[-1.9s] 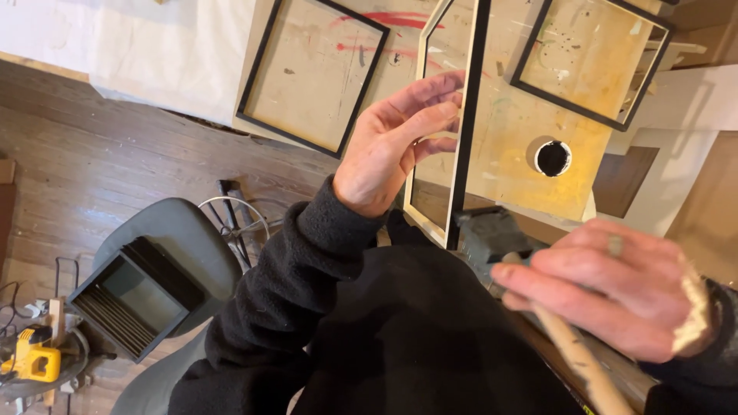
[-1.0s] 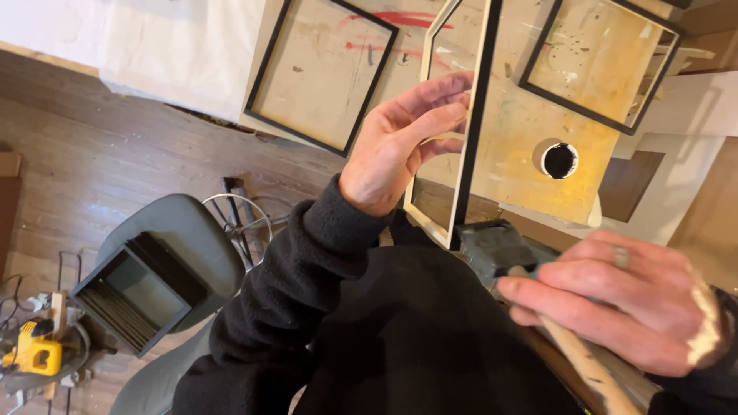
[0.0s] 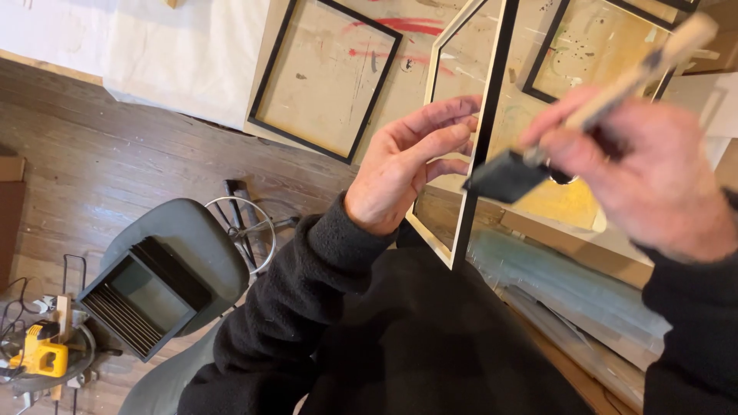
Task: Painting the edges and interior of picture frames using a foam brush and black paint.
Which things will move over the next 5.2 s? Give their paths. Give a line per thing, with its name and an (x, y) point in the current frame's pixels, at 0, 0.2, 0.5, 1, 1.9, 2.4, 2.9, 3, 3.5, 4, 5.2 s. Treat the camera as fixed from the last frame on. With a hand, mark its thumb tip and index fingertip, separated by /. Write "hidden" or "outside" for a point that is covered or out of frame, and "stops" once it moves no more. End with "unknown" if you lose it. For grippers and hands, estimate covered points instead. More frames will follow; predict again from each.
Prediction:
black foam brush with wooden handle: (565, 129) (576, 50) hidden hidden (462, 103) (515, 109) (540, 107) (541, 106) (586, 153) (625, 187) (634, 198)
black-painted wooden picture frame: (459, 127) (465, 126) (461, 134) (455, 126) (411, 130) (434, 133) (450, 128) (451, 128) (459, 145) stops
left hand: (456, 133)/(473, 103) (457, 137)/(476, 111) (452, 144)/(473, 117) (441, 146)/(461, 120) (411, 122)/(428, 104) (404, 120)/(413, 114) (396, 98)/(405, 109) (393, 96)/(402, 108) (412, 119)/(384, 83) (405, 235)/(405, 215) (397, 266)/(392, 254)
right hand: (553, 149)/(534, 145) (585, 29)/(566, 48) unknown

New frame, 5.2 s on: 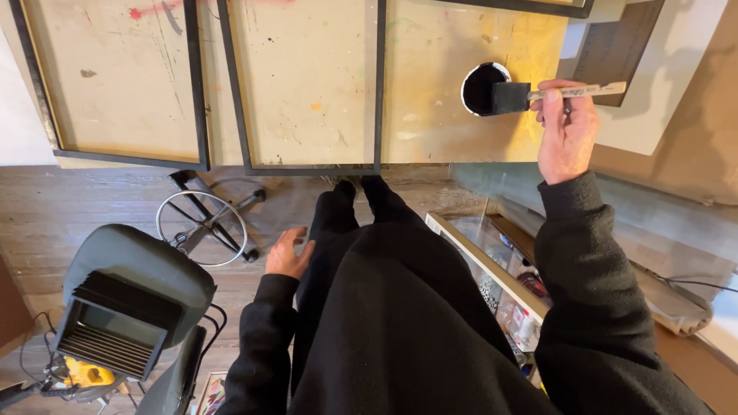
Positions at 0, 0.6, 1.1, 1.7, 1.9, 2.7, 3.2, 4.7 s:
black foam brush with wooden handle: (544, 95) (538, 112) (451, 146) (416, 166) (416, 170) (415, 169) (417, 148) (431, 23)
left hand: (312, 242)/(305, 229) (313, 242)/(306, 229) (297, 260)/(292, 253) (302, 267)/(298, 261) (303, 263)/(299, 258) (304, 268)/(301, 261) (304, 266)/(301, 260) (296, 258)/(293, 253)
right hand: (552, 91)/(546, 88) (544, 109)/(540, 106) (449, 145)/(447, 139) (411, 169)/(410, 163) (409, 169)/(408, 163) (411, 165)/(411, 161) (410, 146)/(410, 145) (425, 33)/(425, 33)

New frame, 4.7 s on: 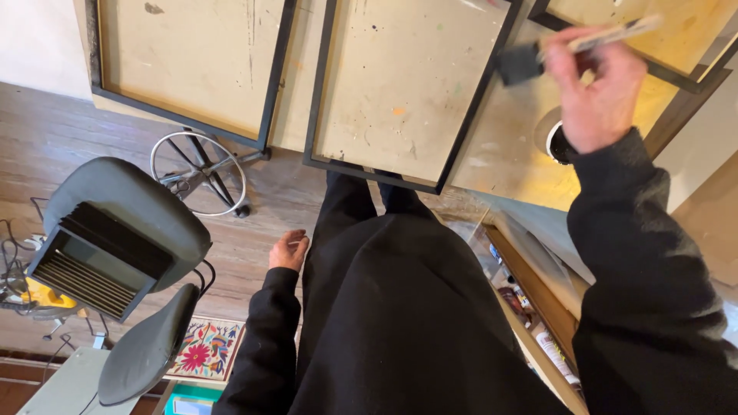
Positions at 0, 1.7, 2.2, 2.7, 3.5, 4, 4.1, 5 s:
black foam brush with wooden handle: (565, 48) outside outside (665, 161) (540, 58) (540, 59) (539, 50) (532, 45)
left hand: (307, 239)/(303, 232) outside outside (527, 214)/(532, 194) (279, 236)/(278, 229) (279, 236)/(279, 229) (279, 236)/(279, 229) (283, 241)/(282, 234)
right hand: (555, 57)/(553, 56) outside outside (661, 169)/(667, 162) (536, 72)/(543, 54) (537, 73)/(543, 54) (536, 65)/(541, 47) (527, 69)/(534, 49)

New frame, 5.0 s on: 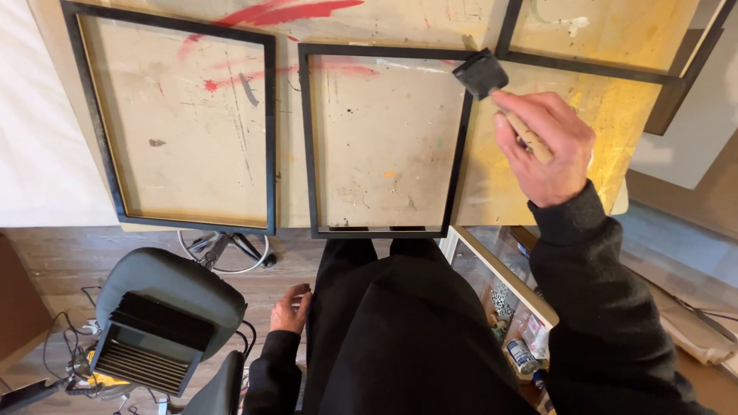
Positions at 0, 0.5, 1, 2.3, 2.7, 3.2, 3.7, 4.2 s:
black foam brush with wooden handle: (499, 100) (488, 110) (492, 113) (492, 171) (481, 241) (477, 273) (477, 280) (473, 164)
left hand: (309, 293)/(307, 285) (314, 298)/(312, 291) (319, 303)/(317, 295) (332, 310)/(330, 302) (334, 312)/(332, 305) stops
right hand: (499, 121)/(501, 104) (487, 133)/(489, 113) (490, 133)/(492, 113) (487, 197)/(485, 179) (477, 246)/(475, 231) (472, 278)/(468, 265) (469, 292)/(465, 277) (499, 182)/(500, 185)

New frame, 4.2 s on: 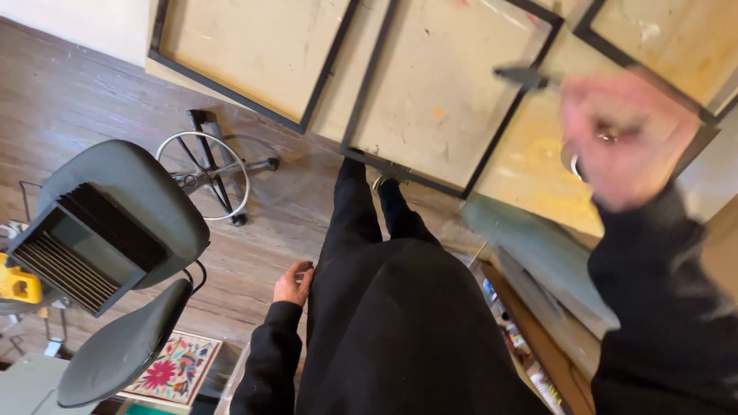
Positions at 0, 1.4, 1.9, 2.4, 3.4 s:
black foam brush with wooden handle: (548, 83) outside outside outside outside
right hand: (568, 105)/(567, 111) outside outside outside outside

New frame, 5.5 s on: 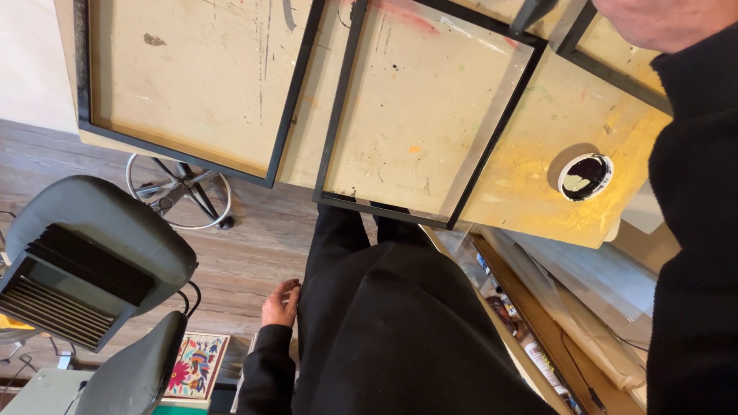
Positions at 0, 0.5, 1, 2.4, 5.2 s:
black foam brush with wooden handle: hidden hidden (506, 9) (495, 5) (650, 169)
left hand: (297, 288)/(296, 281) (296, 291)/(295, 283) (293, 291)/(293, 283) (291, 288)/(290, 280) (271, 268)/(270, 261)

